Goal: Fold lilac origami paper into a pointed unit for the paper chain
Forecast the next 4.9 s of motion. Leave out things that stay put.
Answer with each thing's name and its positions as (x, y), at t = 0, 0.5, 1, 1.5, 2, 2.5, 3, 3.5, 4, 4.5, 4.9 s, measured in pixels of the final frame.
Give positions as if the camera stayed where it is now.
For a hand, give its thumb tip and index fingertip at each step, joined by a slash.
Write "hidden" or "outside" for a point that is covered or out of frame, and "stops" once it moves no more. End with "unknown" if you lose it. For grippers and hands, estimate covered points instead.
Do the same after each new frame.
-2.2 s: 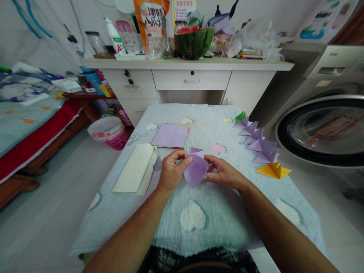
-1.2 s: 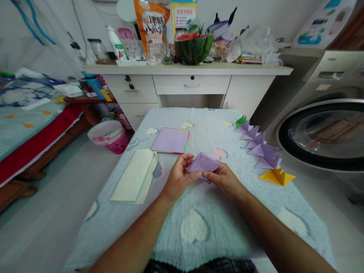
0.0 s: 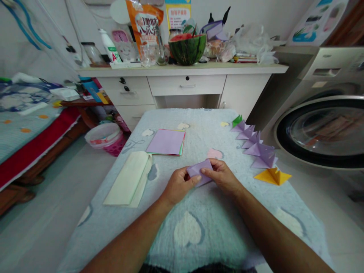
folded lilac origami paper: (200, 172) (201, 172) (201, 173) (190, 159) (191, 159) (192, 158) (194, 160) (194, 160) (192, 160) stops
left hand: (201, 176)/(200, 175) (189, 165)/(191, 165) (201, 178)/(200, 174) (192, 165)/(188, 162) (189, 166)/(189, 160) (190, 171)/(179, 154) (190, 172)/(184, 164) (190, 173)/(187, 160) (194, 173)/(175, 149) (198, 175)/(193, 159) (199, 175)/(199, 170)
right hand: (201, 171)/(201, 170) (201, 168)/(203, 169) (212, 158)/(213, 163) (207, 163)/(210, 161) (203, 167)/(207, 165) (205, 166)/(207, 166) (205, 165)/(210, 162) (206, 168)/(206, 164) (203, 174)/(200, 164) (203, 175)/(196, 166) (202, 175)/(198, 167)

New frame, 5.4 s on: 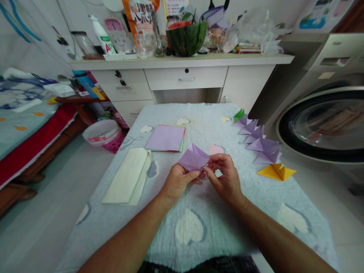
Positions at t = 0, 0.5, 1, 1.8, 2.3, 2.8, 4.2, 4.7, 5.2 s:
folded lilac origami paper: (193, 159) (191, 157) (191, 157) (192, 159) (193, 159) (193, 162) (193, 164) (197, 170) (199, 169)
left hand: (202, 172)/(203, 164) (200, 169)/(201, 167) (201, 169)/(202, 168) (204, 173)/(204, 168) (203, 173)/(204, 170) (204, 174)/(204, 173) (202, 172)/(202, 169) (205, 179)/(203, 176) (203, 176)/(202, 173)
right hand: (204, 167)/(210, 161) (204, 167)/(205, 162) (207, 168)/(205, 161) (205, 173)/(198, 165) (206, 172)/(203, 167) (205, 173)/(202, 173) (202, 171)/(204, 172) (207, 168)/(208, 170) (217, 159)/(216, 159)

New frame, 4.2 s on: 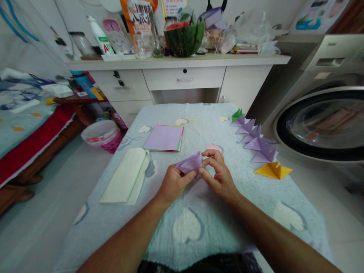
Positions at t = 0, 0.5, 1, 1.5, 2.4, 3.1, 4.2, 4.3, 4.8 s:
folded lilac origami paper: (191, 163) (195, 169) (196, 168) (194, 162) (195, 164) (194, 164) (194, 164) (194, 165) (197, 165)
left hand: (199, 171)/(200, 168) (202, 178)/(201, 175) (201, 175)/(199, 172) (197, 172)/(189, 155) (191, 171)/(190, 161) (189, 169)/(191, 160) (191, 171)/(193, 164) (191, 171)/(193, 164) (191, 173)/(195, 171)
right hand: (200, 170)/(201, 171) (204, 167)/(205, 169) (214, 158)/(213, 158) (201, 166)/(202, 163) (202, 167)/(201, 156) (203, 169)/(198, 157) (203, 169)/(199, 159) (203, 170)/(199, 161) (200, 170)/(199, 165)

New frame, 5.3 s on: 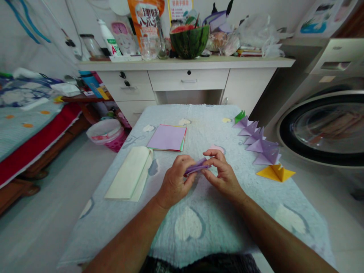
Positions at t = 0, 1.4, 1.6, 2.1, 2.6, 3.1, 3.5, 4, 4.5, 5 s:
folded lilac origami paper: (196, 166) (195, 166) (195, 167) (188, 161) (189, 160) (189, 162) (190, 164) (190, 163) (189, 163) (192, 166)
left hand: (193, 173)/(197, 164) (197, 175)/(199, 173) (196, 174)/(199, 172) (191, 167)/(191, 162) (193, 169)/(192, 166) (192, 172)/(194, 170) (194, 175)/(195, 172) (191, 174)/(194, 171) (189, 173)/(194, 168) (193, 177)/(197, 175)
right hand: (203, 170)/(202, 168) (201, 173)/(199, 172) (201, 174)/(200, 165) (209, 167)/(204, 160) (207, 171)/(201, 162) (205, 174)/(196, 165) (204, 175)/(194, 164) (204, 176)/(197, 165) (204, 176)/(194, 169) (205, 163)/(200, 166)

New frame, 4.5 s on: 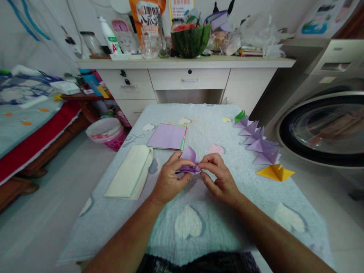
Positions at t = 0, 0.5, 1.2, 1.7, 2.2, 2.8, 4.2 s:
folded lilac origami paper: (189, 162) (192, 165) (194, 169) (196, 172) (197, 176) (193, 168) (188, 167)
left hand: (189, 172)/(194, 167) (194, 175)/(197, 174) (195, 178)/(201, 176) (200, 181)/(201, 180) (198, 184)/(200, 184) (195, 177)/(195, 176) (194, 173)/(191, 171)
right hand: (204, 174)/(195, 168) (205, 162)/(201, 165) (201, 167)/(200, 170) (200, 168)/(201, 172) (200, 169)/(202, 172) (208, 169)/(205, 166) (198, 172)/(200, 175)

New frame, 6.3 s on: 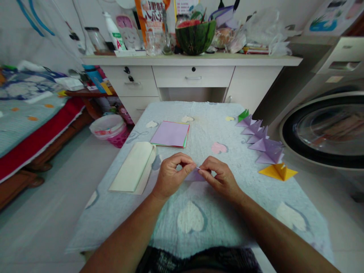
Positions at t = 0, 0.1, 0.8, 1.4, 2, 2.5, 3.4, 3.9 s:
folded lilac origami paper: (195, 174) (195, 174) (195, 172) (192, 167) (202, 174) (199, 157) (199, 155) (200, 158)
left hand: (195, 164)/(194, 167) (194, 163)/(193, 167) (198, 166)/(196, 168) (190, 158)/(187, 162) (204, 175)/(206, 168) (197, 163)/(195, 155) (197, 164)/(197, 163) (194, 166)/(201, 162)
right hand: (200, 171)/(199, 176) (200, 171)/(200, 175) (201, 169)/(202, 174) (200, 171)/(202, 169) (204, 174)/(194, 170) (207, 163)/(207, 155) (210, 159)/(213, 156) (210, 160)/(211, 159)

